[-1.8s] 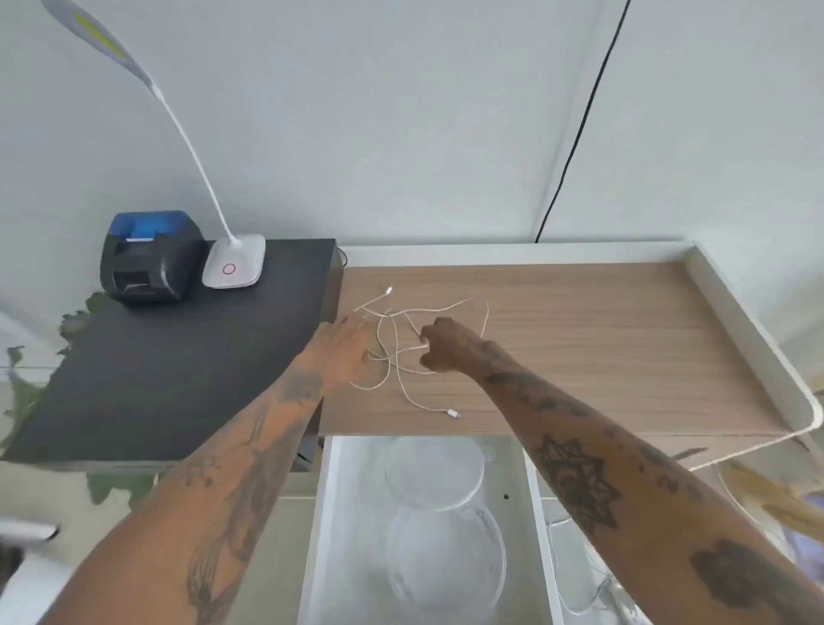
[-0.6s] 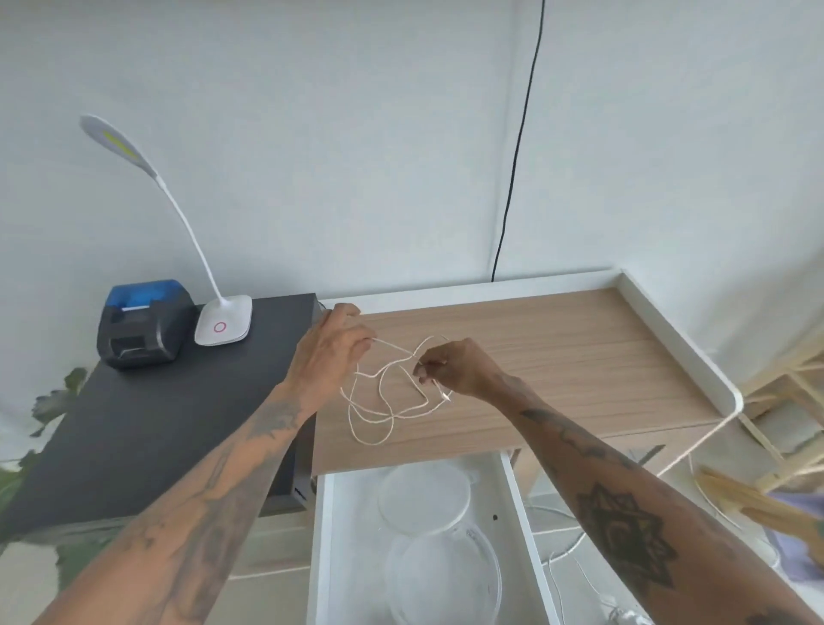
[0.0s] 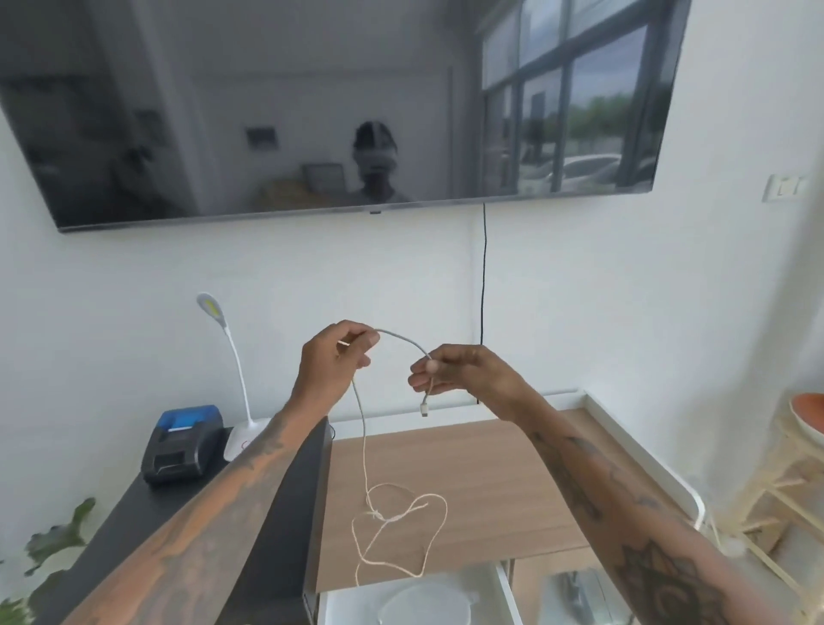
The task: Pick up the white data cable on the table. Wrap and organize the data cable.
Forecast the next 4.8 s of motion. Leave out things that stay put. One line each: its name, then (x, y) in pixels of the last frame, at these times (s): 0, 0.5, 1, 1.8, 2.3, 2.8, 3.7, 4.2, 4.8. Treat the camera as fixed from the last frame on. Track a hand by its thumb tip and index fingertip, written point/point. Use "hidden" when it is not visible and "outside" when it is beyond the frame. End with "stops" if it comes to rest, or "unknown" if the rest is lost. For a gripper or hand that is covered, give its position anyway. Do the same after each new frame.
white data cable: (373, 470) (403, 429) (402, 357) (417, 351) (389, 307) (409, 307) (429, 397) (426, 388) (408, 407)
left hand: (374, 334)/(376, 338) (411, 340)/(424, 346) (422, 340)/(421, 352) (428, 388)/(434, 399) (399, 275)/(387, 279) (376, 322)/(386, 341) (417, 401)/(411, 415) (392, 393)/(401, 410) (385, 396)/(386, 403)
right hand: (428, 366)/(418, 372) (439, 306)/(428, 305) (417, 295)/(406, 304) (403, 281)/(383, 268) (401, 290)/(382, 319) (409, 288)/(381, 299) (437, 382)/(438, 392) (431, 362)/(406, 378) (411, 404)/(423, 424)

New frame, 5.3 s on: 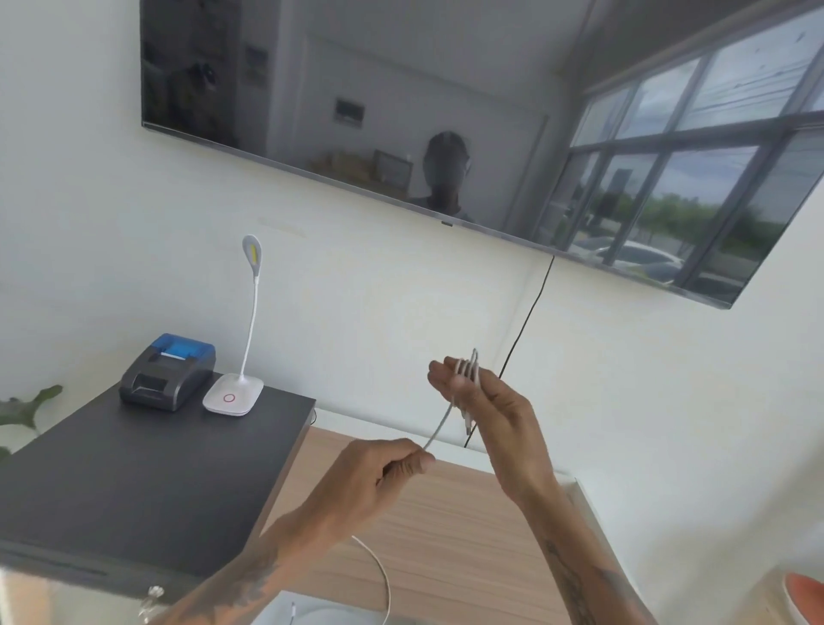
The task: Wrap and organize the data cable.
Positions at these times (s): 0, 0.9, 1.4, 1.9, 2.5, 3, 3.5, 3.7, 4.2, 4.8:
white data cable: (466, 387) (465, 390) (424, 439) (477, 370) (448, 458) (505, 339) (459, 434) (481, 473) (548, 357) (478, 453)
left hand: (431, 455)/(419, 474) (423, 454)/(422, 466) (408, 419)/(406, 426) (436, 407)/(439, 417) (416, 401)/(417, 411) (440, 399)/(444, 409) (431, 416)/(429, 418) (446, 431)/(438, 432) (451, 404)/(462, 413) (452, 413)/(444, 433)
right hand: (451, 380)/(437, 371) (489, 370)/(451, 355) (423, 435)/(423, 464) (499, 352)/(470, 337) (434, 416)/(443, 466) (492, 342)/(481, 342) (461, 441)/(463, 462) (475, 464)/(472, 489) (570, 355)/(548, 322) (467, 402)/(491, 464)

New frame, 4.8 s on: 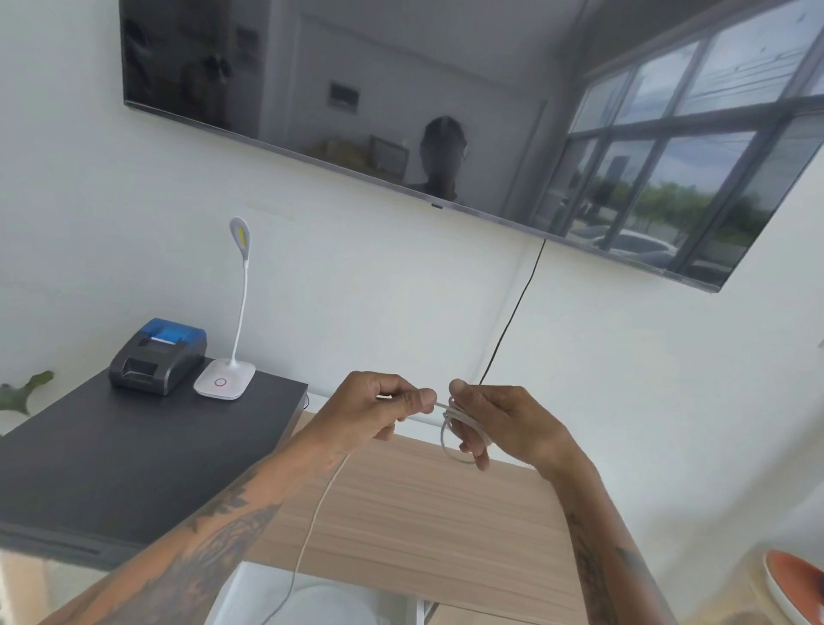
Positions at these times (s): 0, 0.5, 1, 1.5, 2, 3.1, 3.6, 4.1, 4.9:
white data cable: (461, 429) (518, 386) (457, 412) (515, 429) (471, 378) (439, 428) (430, 467) (434, 457) (407, 467)
left hand: (435, 391)/(429, 411) (426, 375)/(430, 406) (432, 376)/(429, 421) (434, 374)/(421, 421) (450, 386)/(440, 425) unknown
right hand: (451, 380)/(473, 440) (560, 336)/(534, 368) (468, 373)/(474, 399) (549, 380)/(518, 413) (462, 378)/(468, 400) (461, 403)/(441, 414) (444, 410)/(442, 425) (451, 402)/(458, 421) (432, 423)/(433, 442)

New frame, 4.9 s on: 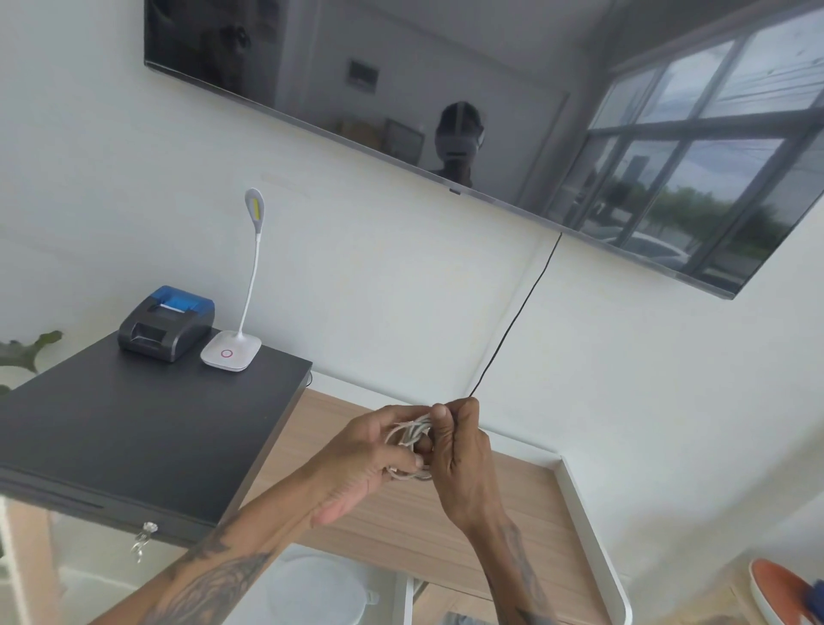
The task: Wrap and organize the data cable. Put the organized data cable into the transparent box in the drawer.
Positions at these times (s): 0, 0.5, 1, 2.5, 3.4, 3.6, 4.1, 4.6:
white data cable: (412, 447) (411, 445) (384, 462) outside outside outside outside outside
round translucent lid: (318, 591) (318, 591) (318, 591) (318, 591) (325, 587) (329, 598) (313, 623) (310, 621)
left hand: (427, 469)/(440, 418) (399, 421)/(422, 424) (376, 439)/(390, 441) outside outside outside (271, 598)/(263, 593) (286, 616)/(271, 599)
right hand: (439, 406)/(440, 425) (437, 406)/(430, 428) (405, 430)/(395, 444) outside (352, 609)/(354, 602) (357, 620)/(362, 612) (358, 620)/(363, 622) (359, 608)/(362, 610)

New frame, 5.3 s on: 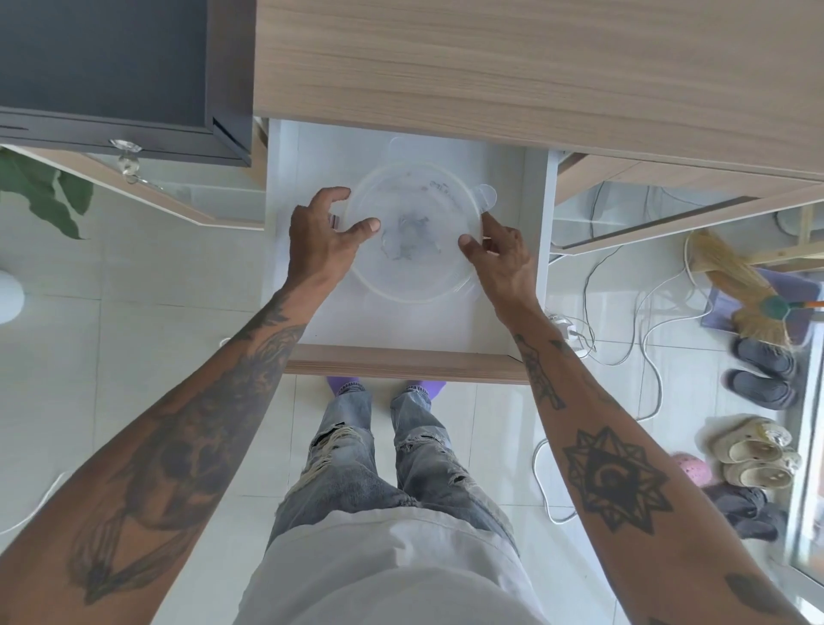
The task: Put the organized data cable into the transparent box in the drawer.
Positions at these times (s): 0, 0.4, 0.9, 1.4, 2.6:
left hand: (377, 219)/(348, 192) (375, 241)/(331, 212) (375, 237)/(351, 243) (417, 203)/(414, 165) (376, 303)/(398, 262)
right hand: (465, 237)/(471, 220) (469, 260)/(504, 237) (465, 254)/(484, 215) (461, 315)/(443, 263) (458, 305)/(439, 257)

